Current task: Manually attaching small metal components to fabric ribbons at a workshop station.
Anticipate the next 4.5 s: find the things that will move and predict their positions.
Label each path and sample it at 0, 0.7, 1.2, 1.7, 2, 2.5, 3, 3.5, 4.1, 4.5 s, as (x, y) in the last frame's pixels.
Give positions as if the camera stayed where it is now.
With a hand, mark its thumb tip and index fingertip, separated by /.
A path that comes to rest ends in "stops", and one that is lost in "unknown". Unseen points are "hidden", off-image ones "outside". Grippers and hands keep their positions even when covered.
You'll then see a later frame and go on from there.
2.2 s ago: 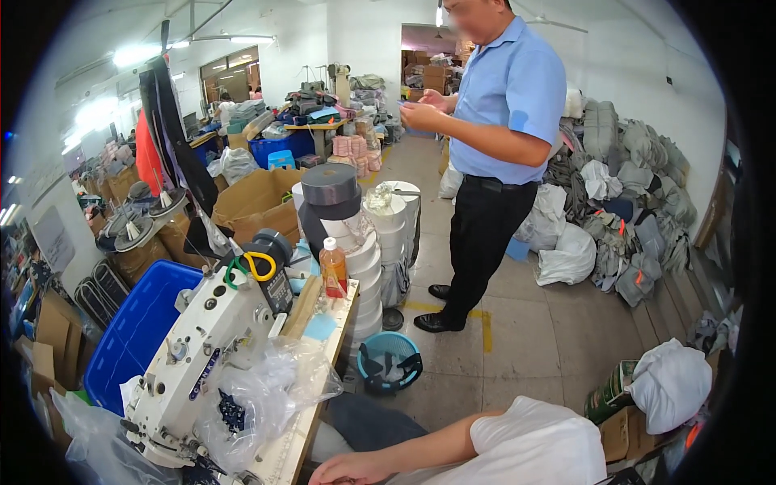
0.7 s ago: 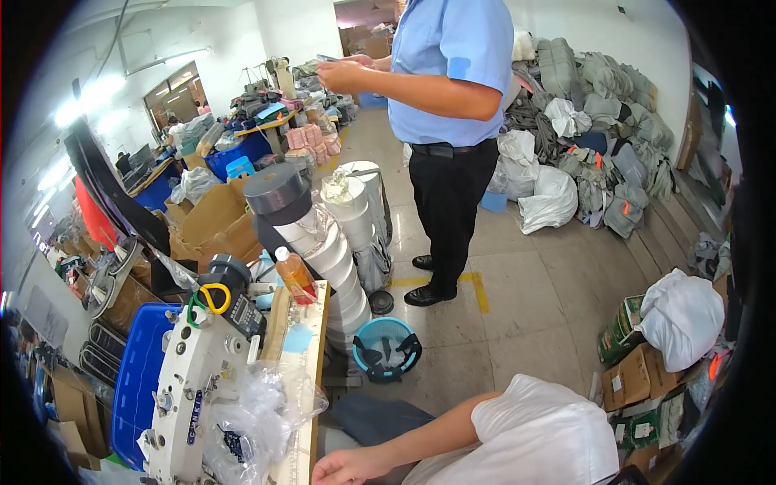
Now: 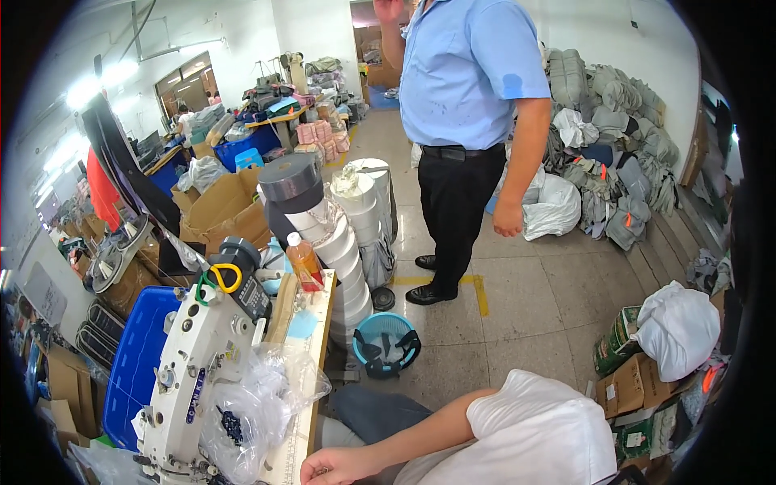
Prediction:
handful of metal zipper sliders: hidden (325, 467) (327, 471) hidden hidden hidden hidden (327, 473) (331, 478) (333, 481)
right hand: (311, 484)/outside (313, 483)/(309, 484) (325, 481)/(320, 483) (325, 484)/(316, 483) (319, 484)/outside (309, 478)/(311, 484) (309, 478)/(305, 478) outside outside outside

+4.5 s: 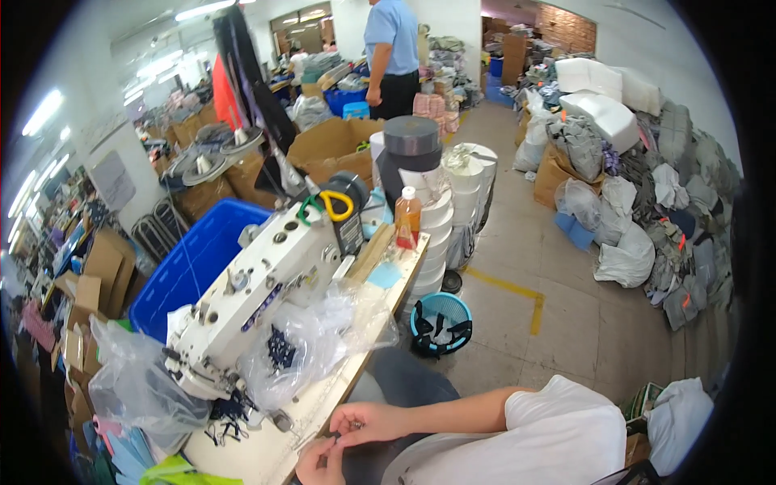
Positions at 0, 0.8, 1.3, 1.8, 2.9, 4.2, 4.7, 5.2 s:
navy zipper pull cord: hidden hidden hidden hidden (246, 431) (332, 444) (335, 441) (338, 440)
handful of metal zipper sliders: (355, 426) (350, 415) (346, 407) (339, 406) hidden hidden hidden hidden
left hand: (337, 445)/(330, 439) (350, 452)/(336, 443) (337, 443)/(327, 435) (339, 454)/(325, 445) (252, 439)/(251, 440) (331, 449)/(332, 446) (342, 449)/(339, 448) (345, 450)/(339, 448)
right hand: (342, 443)/(337, 436) (339, 420)/(342, 422) (333, 417)/(337, 417) (327, 415)/(330, 416) (361, 407)/(360, 421) (348, 425)/(336, 429) (344, 433)/(333, 437) (347, 435)/(334, 435)

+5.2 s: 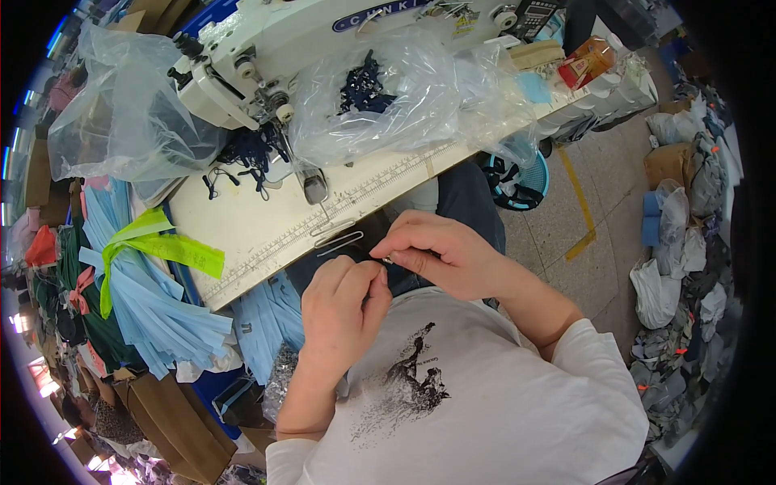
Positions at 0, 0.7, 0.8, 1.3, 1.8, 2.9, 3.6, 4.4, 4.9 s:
navy zipper pull cord: (381, 262) (379, 261) (378, 262) (385, 258) (373, 279) (386, 262) (388, 248) (383, 252) (380, 247)
small metal zipper slider: (388, 259) (385, 257) (383, 258) (387, 260) (378, 270) hidden (380, 259) (371, 263) (368, 261)
left hand: (381, 279)/(377, 274) (380, 274)/(376, 268) (379, 273)/(374, 264) (380, 273)/(378, 257) (383, 274)/(369, 266) (388, 277)/(382, 262) (386, 270)/(376, 250) (380, 273)/(368, 255) (372, 269)/(360, 256)
right hand: (399, 261)/(382, 253) (396, 263)/(385, 254) (395, 263)/(385, 254) (397, 259)/(389, 254) (400, 244)/(396, 240) (398, 258)/(393, 247) (397, 257)/(395, 249) (398, 238)/(395, 239) (395, 235)/(394, 238)

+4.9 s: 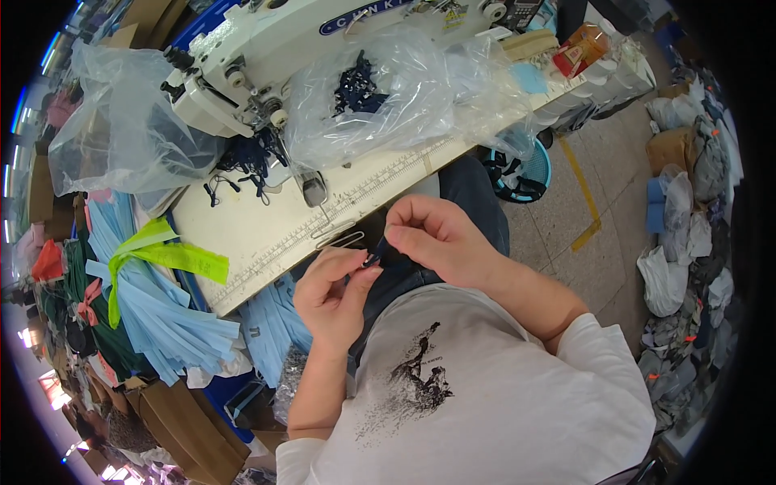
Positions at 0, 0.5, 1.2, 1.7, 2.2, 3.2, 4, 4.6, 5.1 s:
navy zipper pull cord: (380, 246) (361, 239) (235, 185) hidden hidden hidden hidden hidden hidden
navy zipper pull cord: (212, 193) (212, 193) (217, 189) (221, 186) (218, 210) (370, 261) (348, 287) (379, 251) (374, 251)
small metal zipper slider: (369, 261) (346, 264) (221, 185) hidden hidden hidden hidden hidden hidden
handful of metal zipper sliders: hidden hidden (429, 266) hidden hidden hidden (425, 242) hidden hidden
left hand: (373, 269)/(361, 256) (346, 271)/(336, 252) (221, 192)/(214, 194) (225, 190)/(212, 180) (233, 203)/(227, 194) (367, 266)/(365, 252) (380, 271)/(371, 264) (374, 258)/(371, 255) (375, 260)/(365, 252)
right hand: (394, 233)/(393, 236) (382, 217)/(380, 224) (407, 238)/(397, 235) (400, 241)/(386, 260) (398, 245)/(382, 257) (408, 236)/(385, 238) (399, 257)/(386, 249) (395, 249)/(386, 238) (390, 251)/(381, 239)

